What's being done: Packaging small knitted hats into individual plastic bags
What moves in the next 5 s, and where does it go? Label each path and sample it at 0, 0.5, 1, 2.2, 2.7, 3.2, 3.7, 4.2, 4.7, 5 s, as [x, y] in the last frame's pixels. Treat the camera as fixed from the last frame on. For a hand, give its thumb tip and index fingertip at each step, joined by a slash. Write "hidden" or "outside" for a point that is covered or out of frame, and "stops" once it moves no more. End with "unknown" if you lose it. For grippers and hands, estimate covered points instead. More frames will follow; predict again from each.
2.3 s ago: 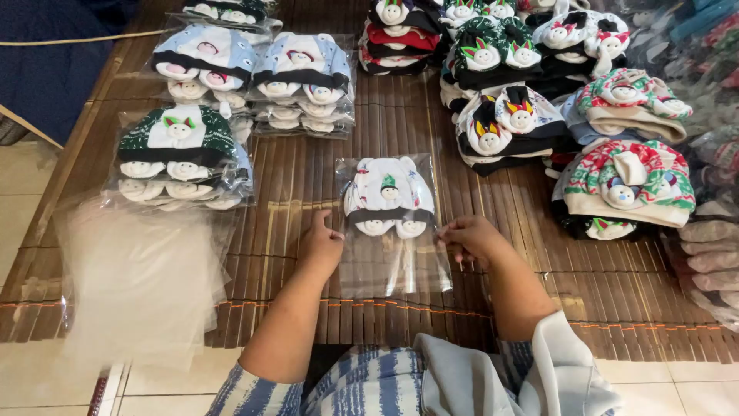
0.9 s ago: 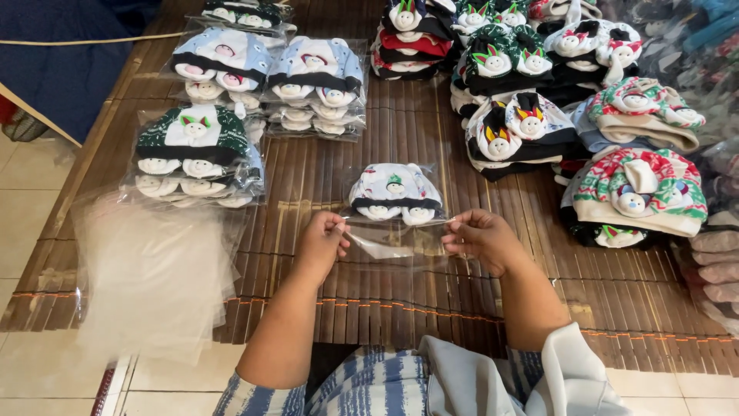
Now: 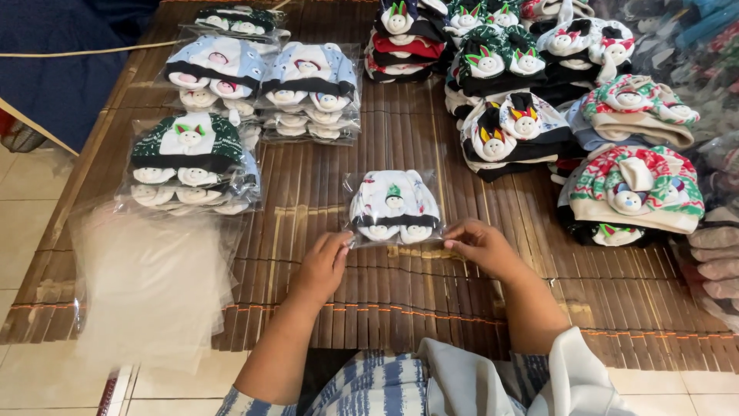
bagged white hat set with green-capped face: [394, 208] [394, 211] [396, 212] [395, 207] [395, 209] [395, 210] [395, 211] [391, 221] [387, 228] [388, 226]
left hand: [347, 251]/[351, 236] [343, 263]/[341, 231] [350, 259]/[342, 233] [398, 201]/[388, 174] [397, 201]/[388, 176] [397, 202]/[387, 175] [396, 203]/[387, 175] [392, 215]/[366, 184] [389, 222]/[362, 190] [384, 216]/[361, 186]
right hand: [446, 248]/[446, 239] [450, 254]/[451, 249] [453, 241]/[456, 235] [402, 200]/[400, 175] [402, 202]/[400, 180] [401, 203]/[401, 180] [401, 203]/[400, 181] [399, 213]/[406, 186] [394, 220]/[403, 190] [387, 229]/[396, 199]

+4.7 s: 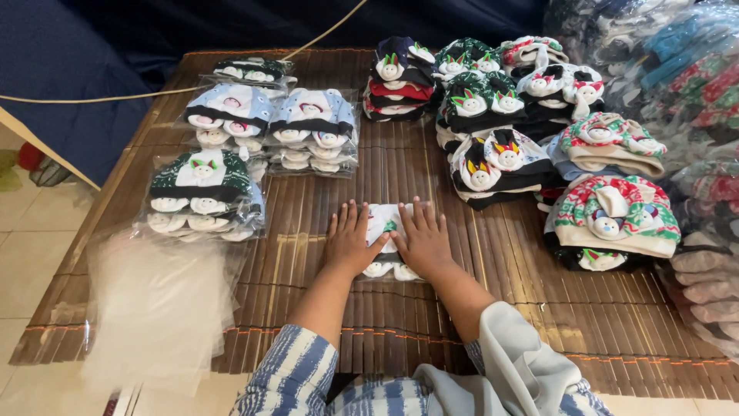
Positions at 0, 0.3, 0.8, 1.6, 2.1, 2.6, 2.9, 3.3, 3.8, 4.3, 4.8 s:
bagged white hat set with green-capped face: [387, 240] [388, 238] [384, 235] [322, 204] [320, 186] [318, 180] [316, 183] stops
small white bunny mitten: [506, 151] [506, 151] [506, 151] [506, 151] [506, 151] [506, 151] [506, 151] [506, 151] [506, 151] [511, 140] [504, 132]
left hand: [389, 234]/[364, 205] [384, 228]/[363, 202] [373, 301]/[372, 303] [335, 237]/[344, 208] [325, 216]/[339, 189] [327, 207]/[339, 183] [326, 220]/[334, 194] [348, 234]/[346, 198] [365, 229]/[354, 204] stops
right hand: [394, 233]/[403, 205] [387, 241]/[396, 214] [368, 272]/[374, 232] [410, 234]/[406, 223] [397, 243]/[398, 232] [397, 243]/[397, 236] [399, 241]/[399, 234] [500, 181]/[507, 173] [534, 153]/[566, 164] [517, 141]/[553, 151] [499, 146]/[523, 133]

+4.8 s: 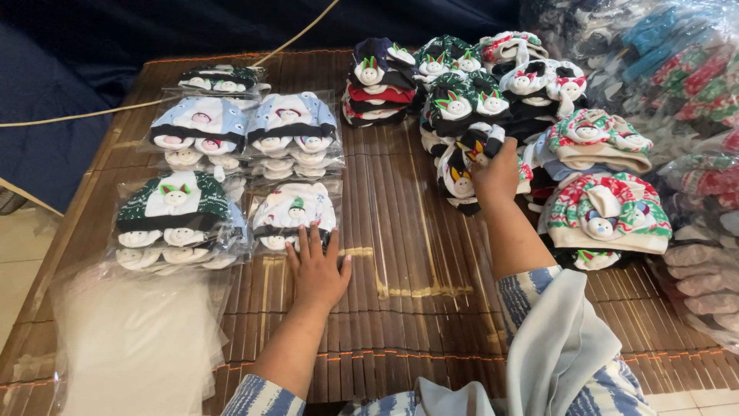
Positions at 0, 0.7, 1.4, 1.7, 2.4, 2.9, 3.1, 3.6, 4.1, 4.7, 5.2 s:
white bunny hat with black brim: [479, 168] [384, 198] [385, 227] [383, 190] [388, 249] [388, 257] [388, 257] [387, 256] [388, 261] [387, 237] [382, 230]
small white bunny mitten: [460, 179] [370, 230] [367, 241] [367, 231] [376, 282] [331, 276] [317, 282] [306, 294] stops
small white bunny mitten: [483, 146] [407, 201] [407, 223] [418, 217] [411, 279] [457, 255] [453, 255] [458, 269] stops
left hand: [347, 257]/[334, 232] [345, 256]/[333, 233] [365, 231]/[346, 219] [369, 225]/[334, 197] [372, 282]/[355, 270] [321, 270]/[314, 257] [304, 279]/[299, 260] [375, 293]/[373, 270] [359, 267]/[363, 263] [320, 247]/[325, 233] [344, 234]/[357, 223]
right hand: [478, 161]/[502, 147] [394, 203]/[414, 177] [399, 220]/[419, 212] [411, 220]/[428, 209] [417, 290]/[426, 261] [462, 258]/[472, 243] [456, 268]/[474, 229] [412, 292]/[418, 262] [433, 263]/[424, 249] [452, 226]/[431, 215] [436, 240]/[421, 222]

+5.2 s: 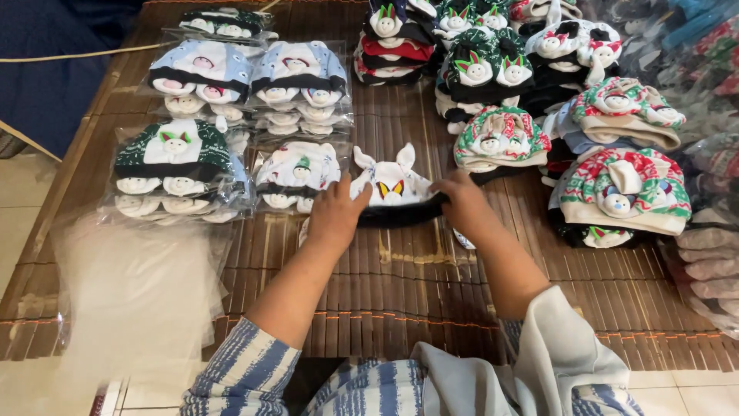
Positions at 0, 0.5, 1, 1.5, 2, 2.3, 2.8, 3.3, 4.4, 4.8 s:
white bunny hat with black brim: [391, 194] [390, 209] [392, 213] [387, 209] [387, 209] [387, 209] [387, 209] [394, 201] [390, 208] [391, 211]
small white bunny mitten: [464, 238] [464, 238] [464, 220] [463, 224] [466, 216] [467, 220] [471, 220] [394, 232] [414, 236] [423, 242]
left hand: [353, 196]/[367, 184] [359, 218]/[362, 225] [364, 239]/[378, 222] [382, 239]/[405, 215] [382, 236]/[403, 210] [381, 238]/[403, 212] [389, 235]/[405, 210] [390, 205]/[405, 195] [380, 236]/[398, 215] [347, 229]/[359, 207]
right hand: [446, 208]/[431, 188] [431, 227]/[424, 226] [452, 232]/[459, 203] [457, 252]/[453, 210] [473, 240]/[465, 223] [463, 250]/[461, 223] [483, 220]/[482, 211] [398, 257]/[388, 242] [430, 241]/[427, 231] [432, 248]/[429, 240]

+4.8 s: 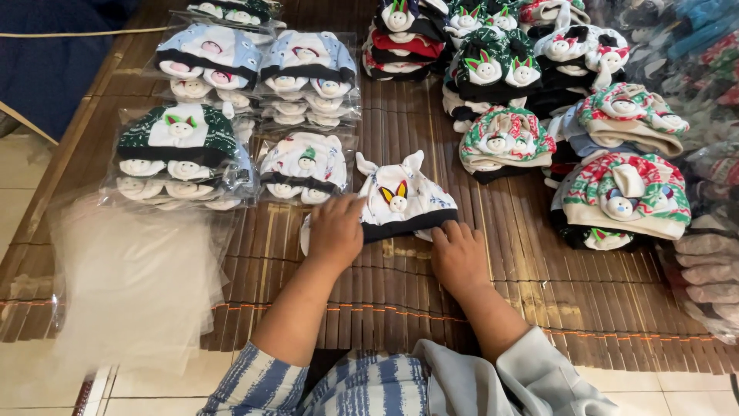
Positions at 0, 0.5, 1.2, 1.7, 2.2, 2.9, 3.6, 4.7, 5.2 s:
small white bunny mitten: [308, 236] [332, 235] [397, 228] [439, 228] [409, 217] [392, 222] [385, 232] [393, 234] [393, 234]
left hand: [354, 221]/[366, 199] [326, 222]/[315, 217] [392, 215]/[385, 214] [384, 238]/[388, 214] [377, 220]/[377, 215] [381, 215]/[382, 207] [366, 232]/[378, 215] [398, 226]/[400, 196] [376, 210]/[368, 187]
right hand: [438, 242]/[435, 235] [434, 241]/[433, 235] [415, 252]/[402, 231] [458, 228]/[453, 218] [423, 238]/[416, 214] [386, 236]/[380, 221] [382, 241]/[382, 242] [424, 220]/[419, 191] [432, 199]/[452, 199]

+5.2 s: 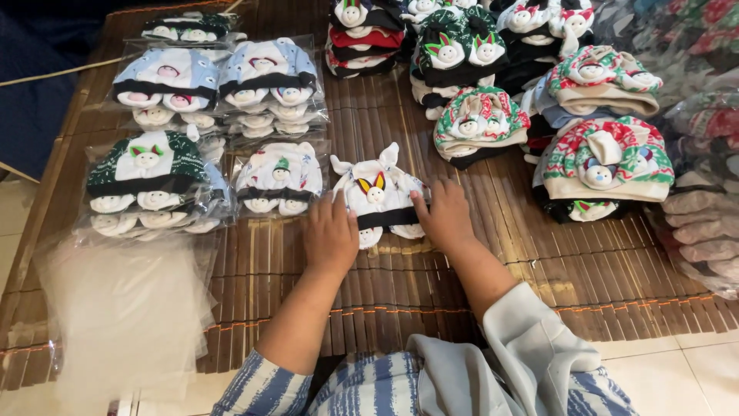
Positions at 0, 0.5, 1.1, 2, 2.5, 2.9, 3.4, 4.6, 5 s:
white bunny hat with black brim: [376, 199] [378, 199] [378, 202] [363, 198] [368, 202] [377, 204] [429, 169] [454, 167] [450, 173]
empty clear plastic bag: [127, 314] [127, 314] [127, 314] [127, 314] [113, 311] [129, 313] [323, 239] [348, 229] [339, 226]
left hand: [354, 213]/[343, 191] [351, 211]/[322, 215] [361, 211]/[340, 191] [350, 221]/[352, 203] [177, 289]/[136, 297] [223, 308]/[224, 313] [356, 278]/[359, 256] [294, 223]/[308, 207] [410, 273]/[394, 254]
right hand: [410, 194]/[431, 192] [401, 206]/[430, 206] [400, 211]/[423, 197] [381, 225]/[378, 190] [383, 223]/[378, 191] [390, 212]/[390, 184] [443, 179]/[456, 158] [470, 182]/[481, 158] [462, 185]/[473, 162]

